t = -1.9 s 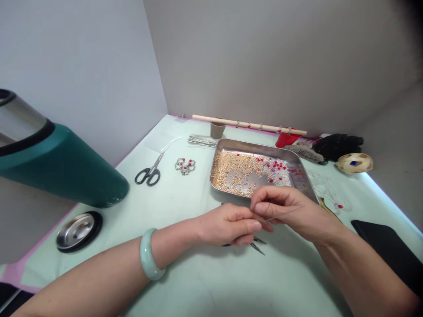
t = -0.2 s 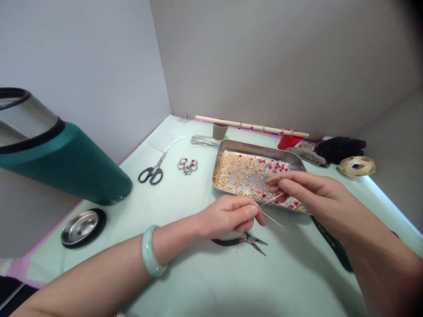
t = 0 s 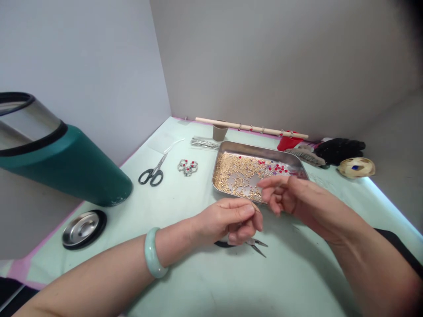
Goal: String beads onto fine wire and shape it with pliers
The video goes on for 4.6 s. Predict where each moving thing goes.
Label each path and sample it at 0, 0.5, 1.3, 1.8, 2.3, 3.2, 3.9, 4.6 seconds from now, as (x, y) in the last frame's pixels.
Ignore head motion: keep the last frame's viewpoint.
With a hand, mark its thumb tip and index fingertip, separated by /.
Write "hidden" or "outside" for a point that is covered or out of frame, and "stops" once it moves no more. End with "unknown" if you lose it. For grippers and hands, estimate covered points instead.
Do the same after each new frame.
fine wire strung with beads: (256, 208) (252, 203) (243, 202) (242, 201) (245, 200) (241, 196) (236, 199) (237, 218)
left hand: (256, 209)/(258, 227) (257, 205)/(261, 222) (243, 187)/(260, 194) (243, 186)/(255, 200) (247, 192)/(257, 205) (238, 181)/(253, 192) (241, 183)/(248, 193) (250, 200)/(254, 213)
right hand: (285, 176)/(262, 186) (255, 197)/(262, 214) (243, 207)/(244, 223) (250, 196)/(253, 210) (256, 191)/(255, 196) (243, 203)/(248, 228) (241, 206)/(247, 232) (268, 188)/(265, 190)

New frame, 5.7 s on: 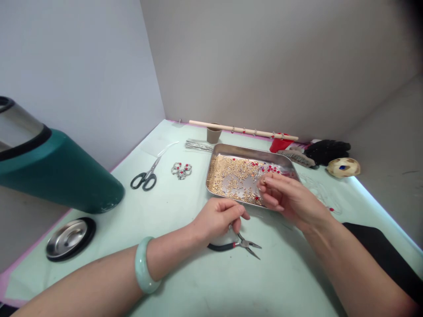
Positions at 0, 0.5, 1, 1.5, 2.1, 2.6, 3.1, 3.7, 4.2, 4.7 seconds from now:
fine wire strung with beads: (231, 226) (231, 228) (231, 228) (231, 228) (231, 228) (236, 226) (236, 226) (234, 224) (242, 200) (242, 205)
left hand: (248, 206)/(249, 220) (248, 208)/(250, 221) (248, 210)/(250, 222) (248, 208)/(250, 221) (247, 208)/(250, 222) (248, 210)/(254, 221) (249, 211)/(256, 222) (245, 204)/(250, 216) (239, 198)/(244, 212) (240, 209)/(238, 225)
right hand: (264, 178)/(267, 187) (260, 180)/(259, 187) (261, 180)/(258, 184) (261, 182)/(259, 183) (261, 183)/(261, 181) (263, 188)/(259, 185) (261, 188)/(257, 190) (256, 188)/(255, 193) (249, 200)/(248, 205) (249, 203)/(249, 207)

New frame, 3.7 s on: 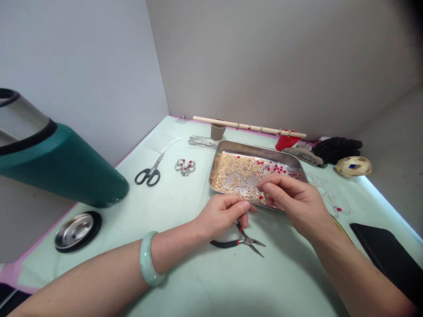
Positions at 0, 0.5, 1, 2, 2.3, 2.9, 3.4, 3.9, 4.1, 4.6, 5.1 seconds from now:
fine wire strung with beads: (238, 221) (247, 197) (247, 202) (262, 222) (255, 225) (249, 198) (243, 213) (244, 216) (246, 219) (245, 206) (241, 201)
left hand: (250, 202)/(255, 214) (244, 195)/(248, 209) (245, 206)/(242, 222) (263, 232)/(255, 250) (265, 240)/(257, 257) (248, 193)/(249, 211) (250, 197)/(256, 201) (256, 208)/(256, 208) (257, 209)/(257, 213) (247, 192)/(252, 204) (244, 188)/(242, 206)
right hand: (262, 186)/(261, 191) (254, 198)/(253, 202) (255, 200)/(254, 205) (267, 195)/(263, 201) (252, 213)/(255, 220) (259, 199)/(253, 201) (262, 190)/(257, 187) (252, 192)/(253, 197) (249, 194)/(250, 200) (253, 195)/(252, 197) (242, 200)/(246, 217)

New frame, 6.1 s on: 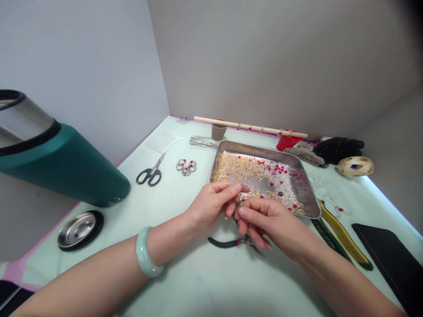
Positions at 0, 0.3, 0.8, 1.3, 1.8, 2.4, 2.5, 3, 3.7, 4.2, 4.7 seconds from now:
fine wire strung with beads: (240, 203) (237, 198) (238, 209) (244, 211) (243, 219) (246, 224) (246, 225) (246, 226) (246, 225) stops
left hand: (242, 184)/(249, 193) (241, 183)/(246, 191) (246, 190)/(250, 203) (245, 193)/(256, 205) (251, 204)/(256, 217) (258, 212)/(261, 227) (258, 212)/(261, 227) (258, 213)/(261, 226) (258, 211)/(261, 226) (258, 211)/(260, 225) (256, 207)/(260, 222)
right hand: (235, 209)/(239, 228) (244, 205)/(242, 215) (270, 190)/(267, 193) (268, 193)/(269, 198) (269, 176)/(268, 180) (269, 178)/(265, 182) (268, 179)/(264, 182) (266, 181)/(264, 182) (266, 182)/(264, 183) (267, 181)/(266, 183) (266, 186)/(261, 184)

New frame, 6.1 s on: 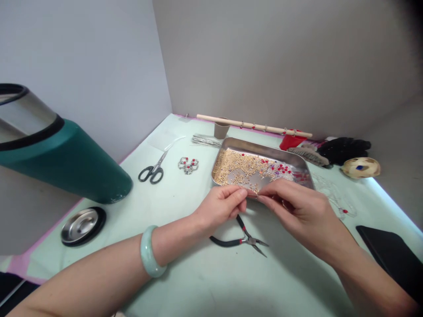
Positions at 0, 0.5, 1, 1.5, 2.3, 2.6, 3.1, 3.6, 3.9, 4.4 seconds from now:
fine wire strung with beads: (252, 196) (252, 207) (270, 221) (262, 215) (254, 194) (254, 194) (253, 196) stops
left hand: (248, 190)/(247, 209) (250, 212)/(248, 223) (267, 222)/(271, 240) (266, 224)/(272, 239) (252, 193)/(251, 210) (249, 193)/(259, 206) (253, 198)/(256, 211) (255, 199)/(253, 210) (254, 197)/(256, 213) (252, 197)/(256, 213)
right hand: (262, 198)/(260, 201) (265, 203)/(261, 211) (276, 191)/(270, 195) (262, 207)/(266, 214) (263, 193)/(257, 197) (268, 188)/(263, 191) (259, 193)/(256, 200) (260, 195)/(260, 202) (259, 197)/(256, 201) (257, 195)/(256, 204)

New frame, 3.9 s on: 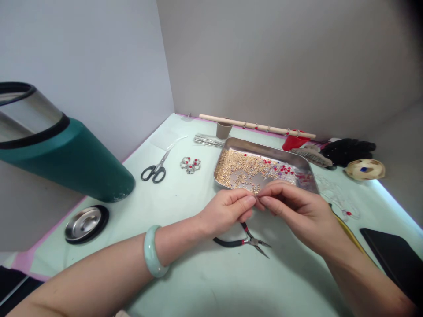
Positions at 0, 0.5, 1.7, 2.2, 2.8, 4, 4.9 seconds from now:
fine wire strung with beads: (256, 197) (257, 199) (258, 198) (260, 206) (267, 214) (262, 205) (262, 204)
left hand: (258, 198)/(260, 214) (256, 198)/(260, 214) (256, 199)/(259, 214) (257, 212)/(259, 223) (263, 223)/(262, 233) (264, 208)/(266, 224) (262, 208)/(262, 223)
right hand: (263, 198)/(260, 202) (261, 196)/(260, 205) (267, 191)/(267, 195) (269, 201)/(264, 208) (271, 200)/(272, 214) (272, 193)/(273, 204) (271, 193)/(270, 192)

